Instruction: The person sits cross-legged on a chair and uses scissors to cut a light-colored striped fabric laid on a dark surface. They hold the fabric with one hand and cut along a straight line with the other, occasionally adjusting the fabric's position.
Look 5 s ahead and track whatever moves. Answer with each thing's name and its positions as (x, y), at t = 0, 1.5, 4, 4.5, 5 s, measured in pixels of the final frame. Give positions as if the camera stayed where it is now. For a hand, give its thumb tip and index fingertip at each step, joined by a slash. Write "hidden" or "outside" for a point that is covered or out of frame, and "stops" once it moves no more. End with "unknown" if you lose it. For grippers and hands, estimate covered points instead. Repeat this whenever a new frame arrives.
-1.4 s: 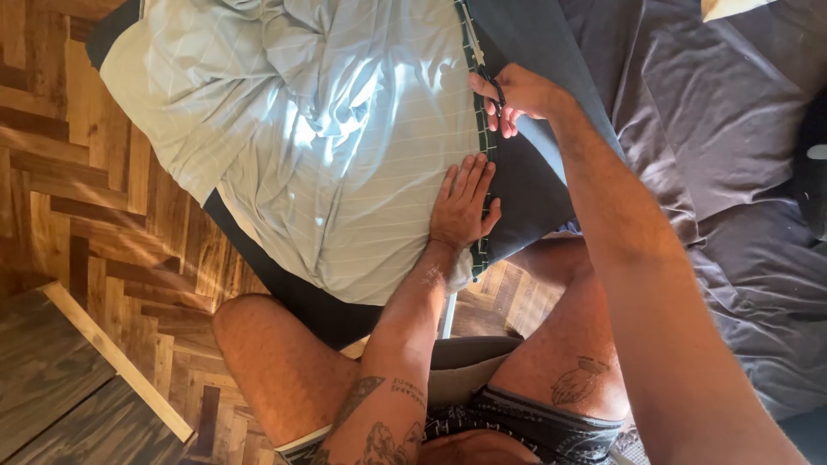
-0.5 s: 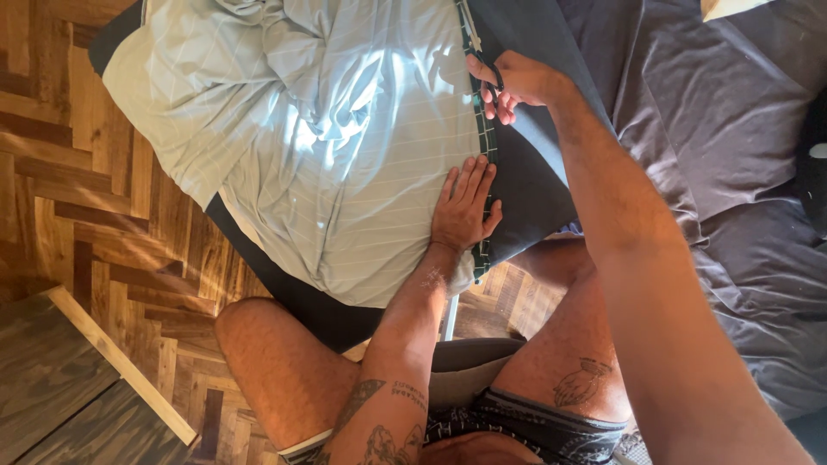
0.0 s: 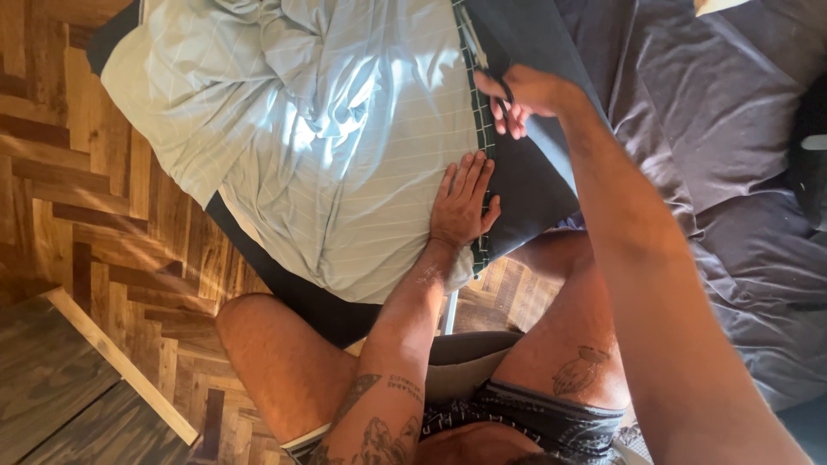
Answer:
black-handled scissors: (491, 78) (464, 182) (456, 215) (464, 230) (471, 244)
light striped fabric with green trim: (323, 133) (310, 145) (341, 103) (316, 132) (337, 133)
left hand: (497, 195)/(490, 161) (375, 215)/(341, 177) unknown
right hand: (472, 79)/(497, 120) (458, 213)/(478, 182) (455, 245)/(478, 236) (474, 260)/(482, 246) (467, 277)/(489, 261)

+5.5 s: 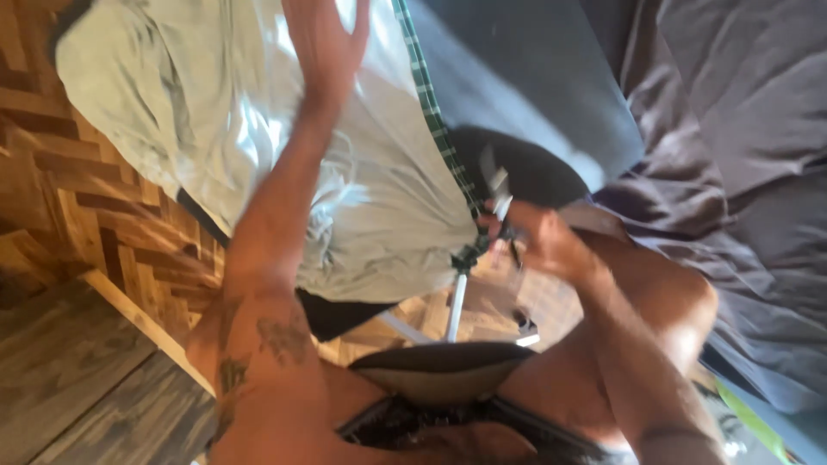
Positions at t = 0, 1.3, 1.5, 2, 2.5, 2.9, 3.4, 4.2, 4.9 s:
black-handled scissors: (503, 213) (498, 250) (494, 242) (489, 225) (490, 225) (486, 218) (481, 211) (478, 203) (473, 191)
light striped fabric with green trim: hidden (317, 216) (316, 213) (316, 206) (314, 202) (310, 199) (308, 196) (294, 183) (293, 177)
right hand: (499, 254)/(493, 224) (484, 267)/(513, 286) (478, 259)/(509, 277) (473, 239)/(498, 257) (474, 235)/(496, 256) (472, 228)/(496, 248) (463, 219)/(489, 241) (460, 209)/(485, 231) (453, 198)/(482, 221)

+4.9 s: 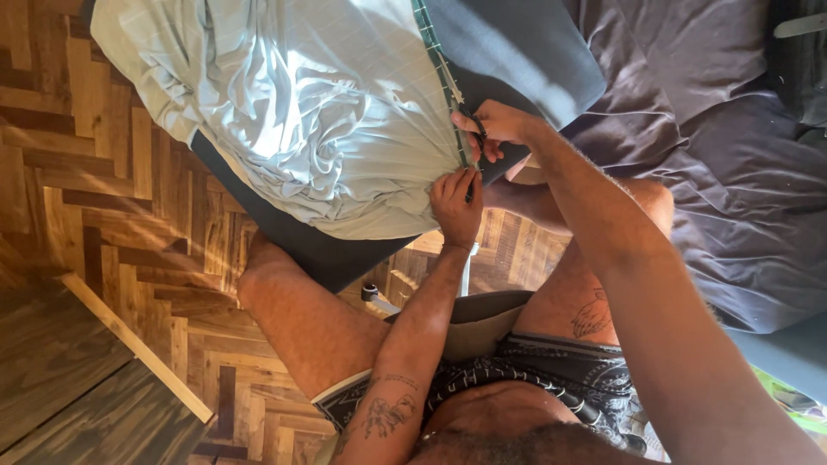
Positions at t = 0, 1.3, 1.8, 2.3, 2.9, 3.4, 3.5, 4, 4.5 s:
black-handled scissors: (464, 111) (463, 105) (458, 99) (458, 101) (457, 96) (452, 93) (450, 88) (444, 81) (443, 78)
left hand: (477, 175)/(474, 169) (484, 170)/(475, 166) (480, 171)/(475, 172) (458, 187)/(451, 187) (458, 188)/(451, 188) stops
right hand: (447, 117)/(473, 143) (447, 106)/(474, 140) (442, 102)/(468, 135) (443, 104)/(465, 135) (438, 95)/(462, 129) (434, 93)/(463, 125) (432, 88)/(460, 125) (428, 85)/(458, 120) (424, 80)/(454, 117)

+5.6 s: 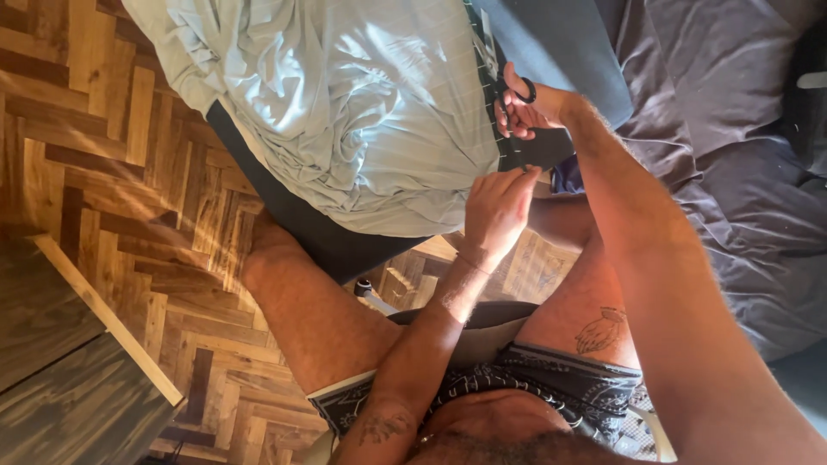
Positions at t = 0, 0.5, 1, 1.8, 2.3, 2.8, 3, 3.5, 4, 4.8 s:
black-handled scissors: (501, 80) (486, 68) (485, 69) (483, 58) (482, 53) (482, 52) (482, 50) (483, 39) (481, 32) (483, 32)
light striped fabric with green trim: (336, 98) (326, 90) (323, 89) (322, 92) (321, 91) (320, 89) (322, 87) (322, 86) (321, 83) (324, 79)
left hand: (526, 179)/(538, 173) (482, 204)/(485, 193) (477, 203)/(478, 193) (480, 196)/(482, 188) (489, 178)/(486, 191) (488, 181)/(485, 194) (488, 181)/(486, 194) (487, 187)/(484, 196) (487, 188)/(484, 198) (505, 160)/(479, 150)
right hand: (508, 60)/(510, 124) (483, 58)/(492, 111) (468, 68)/(491, 110) (468, 48)/(486, 102) (469, 46)/(485, 98) (468, 48)/(485, 95) (469, 44)/(484, 94) (470, 31)/(487, 84) (466, 25)/(485, 78) (469, 23)/(489, 83)

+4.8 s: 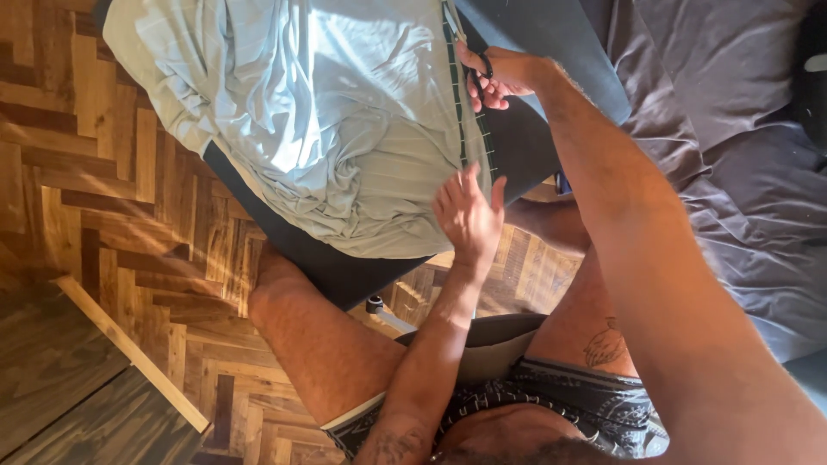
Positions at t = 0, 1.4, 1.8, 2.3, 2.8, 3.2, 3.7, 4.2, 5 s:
light striped fabric with green trim: (313, 114) (314, 115) (316, 115) (316, 114) (315, 115) (315, 113) (320, 104) stops
left hand: (501, 176)/(474, 168) (492, 143)/(465, 116) (492, 142)/(464, 117) (493, 142)/(465, 118) stops
right hand: (452, 44)/(479, 99) (457, 39)/(479, 91) (454, 46)/(474, 92) (450, 53)/(474, 92) (457, 52)/(480, 103) (462, 42)/(491, 93) (451, 43)/(475, 93) (452, 40)/(476, 87) (451, 35)/(473, 82)

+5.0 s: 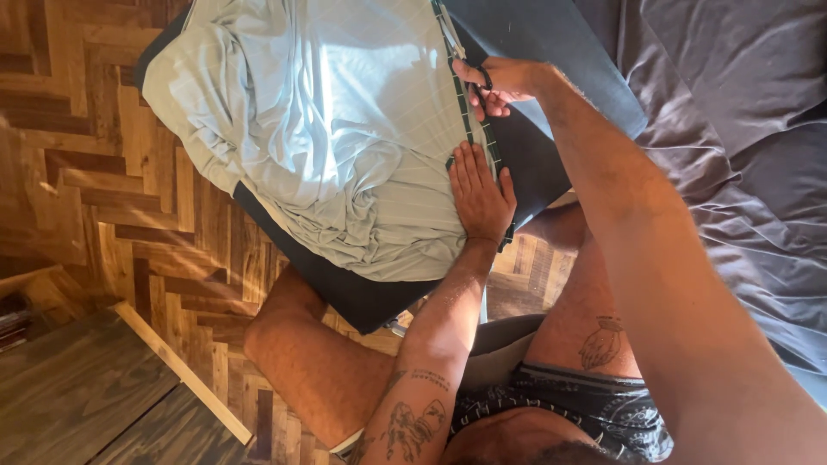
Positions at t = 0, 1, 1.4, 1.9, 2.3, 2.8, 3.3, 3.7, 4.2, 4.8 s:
black-handled scissors: (467, 66) (462, 63) (463, 55) (462, 52) (462, 43) (461, 39) (458, 36) (454, 29) (453, 25) (451, 23)
right hand: (451, 65)/(478, 106) (445, 61)/(479, 95) (445, 54)/(477, 92) (442, 53)/(477, 87) (443, 46)/(479, 82) (442, 41)/(480, 80) (439, 41)/(478, 75) (435, 32)/(472, 71) (433, 26)/(469, 67) (430, 24)/(468, 59)

